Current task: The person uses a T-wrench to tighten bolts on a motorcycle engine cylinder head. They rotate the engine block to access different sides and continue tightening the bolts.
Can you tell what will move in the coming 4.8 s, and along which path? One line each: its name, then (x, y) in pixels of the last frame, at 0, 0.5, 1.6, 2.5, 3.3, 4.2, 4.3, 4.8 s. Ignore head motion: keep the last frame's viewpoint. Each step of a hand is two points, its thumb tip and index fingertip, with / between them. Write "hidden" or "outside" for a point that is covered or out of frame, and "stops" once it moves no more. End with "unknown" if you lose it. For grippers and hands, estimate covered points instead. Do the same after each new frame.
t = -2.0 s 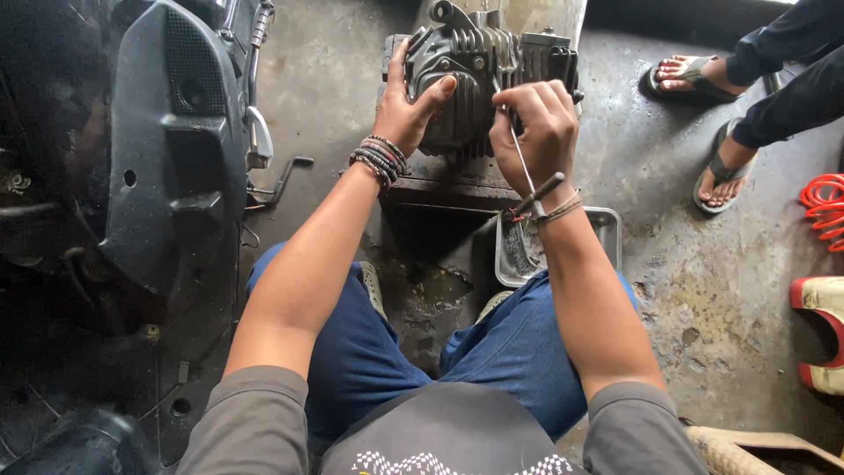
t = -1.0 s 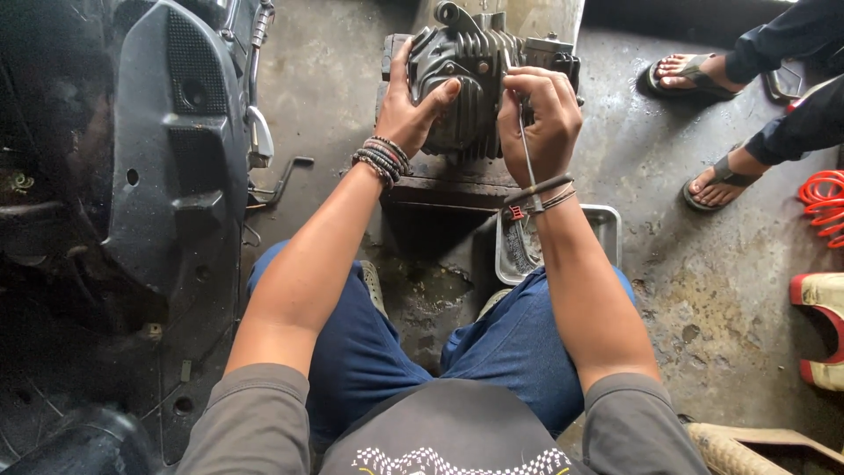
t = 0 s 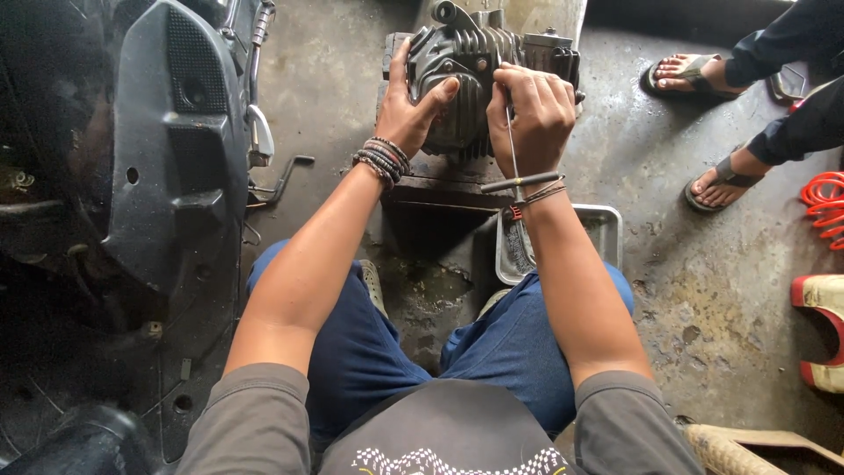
T-wrench with black handle: (512, 140) (508, 137) (509, 134) (511, 138) (585, 42) (536, 35) (542, 26) (536, 3)
right hand: (498, 82)/(497, 77) (498, 89)/(497, 81) (500, 87)/(499, 80) (503, 95)/(496, 85) (535, 29)/(521, 31) (505, 36)/(492, 43) (509, 26)/(494, 28) outside/(486, 4)

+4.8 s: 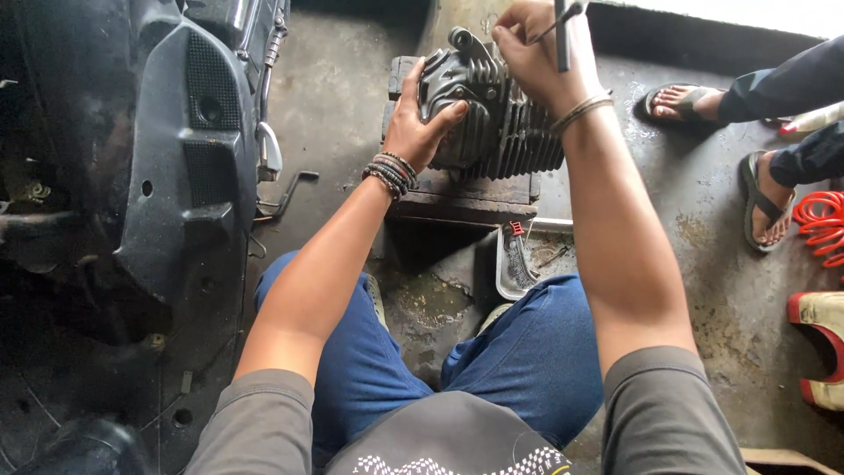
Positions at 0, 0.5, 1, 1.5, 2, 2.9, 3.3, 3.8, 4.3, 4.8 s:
T-wrench with black handle: (543, 32) (556, 28) (593, 157) (542, 169) (509, 158) (517, 158) (518, 166) (524, 167) (521, 160) (518, 176)
left hand: (464, 107)/(422, 55) (459, 107)/(418, 53) (449, 98)/(413, 57) (455, 101)/(419, 60) (455, 103)/(416, 57) stops
right hand: (501, 28)/(496, 31) (521, 34)/(512, 38) (551, 114)/(547, 122) (525, 137)/(510, 129) (498, 124)/(486, 112) (504, 126)/(490, 119) (504, 138)/(490, 134) (511, 134)/(494, 138) (508, 118)/(491, 122) (504, 138)/(490, 149)

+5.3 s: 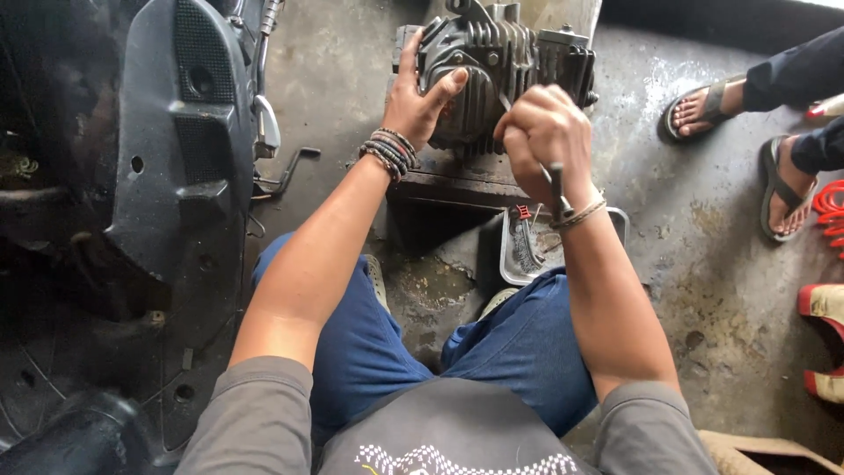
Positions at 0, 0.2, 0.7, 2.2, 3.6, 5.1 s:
T-wrench with black handle: (535, 156) (523, 156) (535, 146) (545, 132) (526, 122) outside
right hand: (516, 126)/(506, 141) (510, 120)/(500, 133) (515, 110)/(503, 122) (521, 97)/(504, 113) (511, 77)/(501, 97) (515, 24)/(511, 49)

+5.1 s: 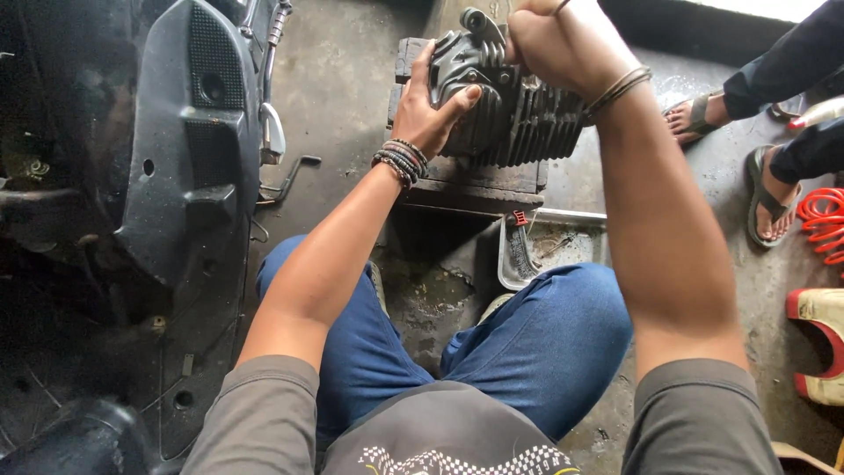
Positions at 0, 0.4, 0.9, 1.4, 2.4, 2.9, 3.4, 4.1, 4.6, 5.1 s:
T-wrench with black handle: (554, 13) (563, 120) (525, 142) (525, 145) (528, 150) (532, 150) (537, 145) (544, 141) (530, 141) (523, 157)
right hand: (522, 38)/(518, 61) (525, 90)/(508, 112) (511, 95)/(503, 111) (502, 107)/(496, 120) (504, 115)/(499, 127) (506, 114)/(500, 127) (508, 116)/(502, 129) (514, 114)/(503, 127) (506, 109)/(499, 120) (497, 115)/(496, 125)

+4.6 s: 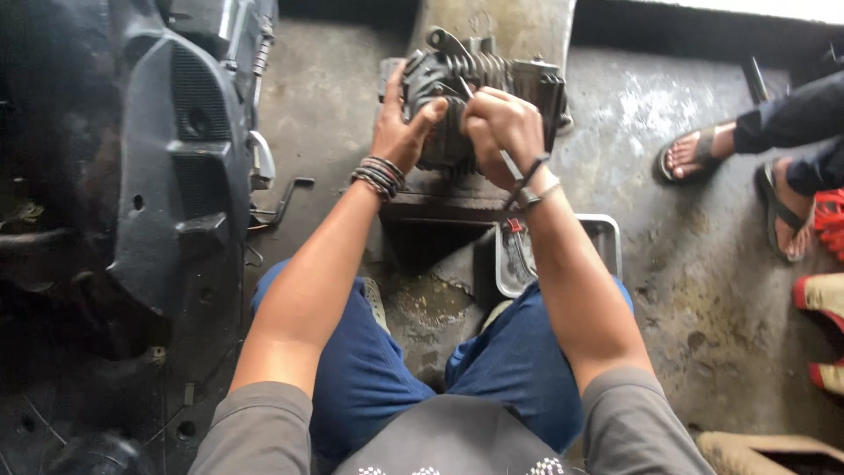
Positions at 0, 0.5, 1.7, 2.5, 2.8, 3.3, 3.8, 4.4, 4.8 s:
T-wrench with black handle: (502, 153) (497, 169) (500, 150) (520, 138) (532, 134) (523, 136) (488, 153) (456, 149) (505, 154)
right hand: (475, 123)/(470, 134) (468, 130)/(468, 139) (472, 119)/(462, 132) (482, 116)/(468, 134) (486, 115)/(471, 133) (486, 116)/(469, 133) (461, 118)/(454, 132) (441, 103)/(444, 118) (471, 128)/(462, 138)

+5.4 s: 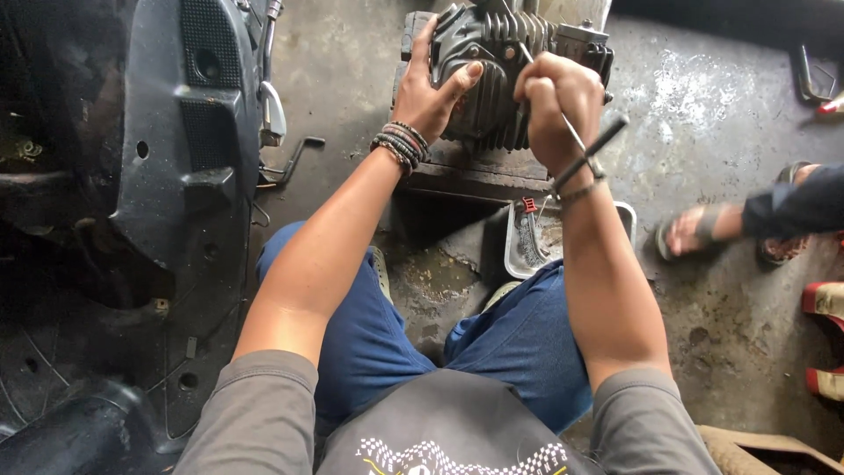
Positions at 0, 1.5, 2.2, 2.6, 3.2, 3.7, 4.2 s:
T-wrench with black handle: (564, 121) (576, 95) (580, 97) (595, 92) (590, 112) (554, 168) (551, 189)
right hand: (539, 84)/(519, 103) (538, 74)/(519, 97) (538, 76)/(519, 98) (552, 72)/(531, 97) (549, 82)/(526, 103) (522, 134)/(514, 149) (522, 157)/(516, 168)

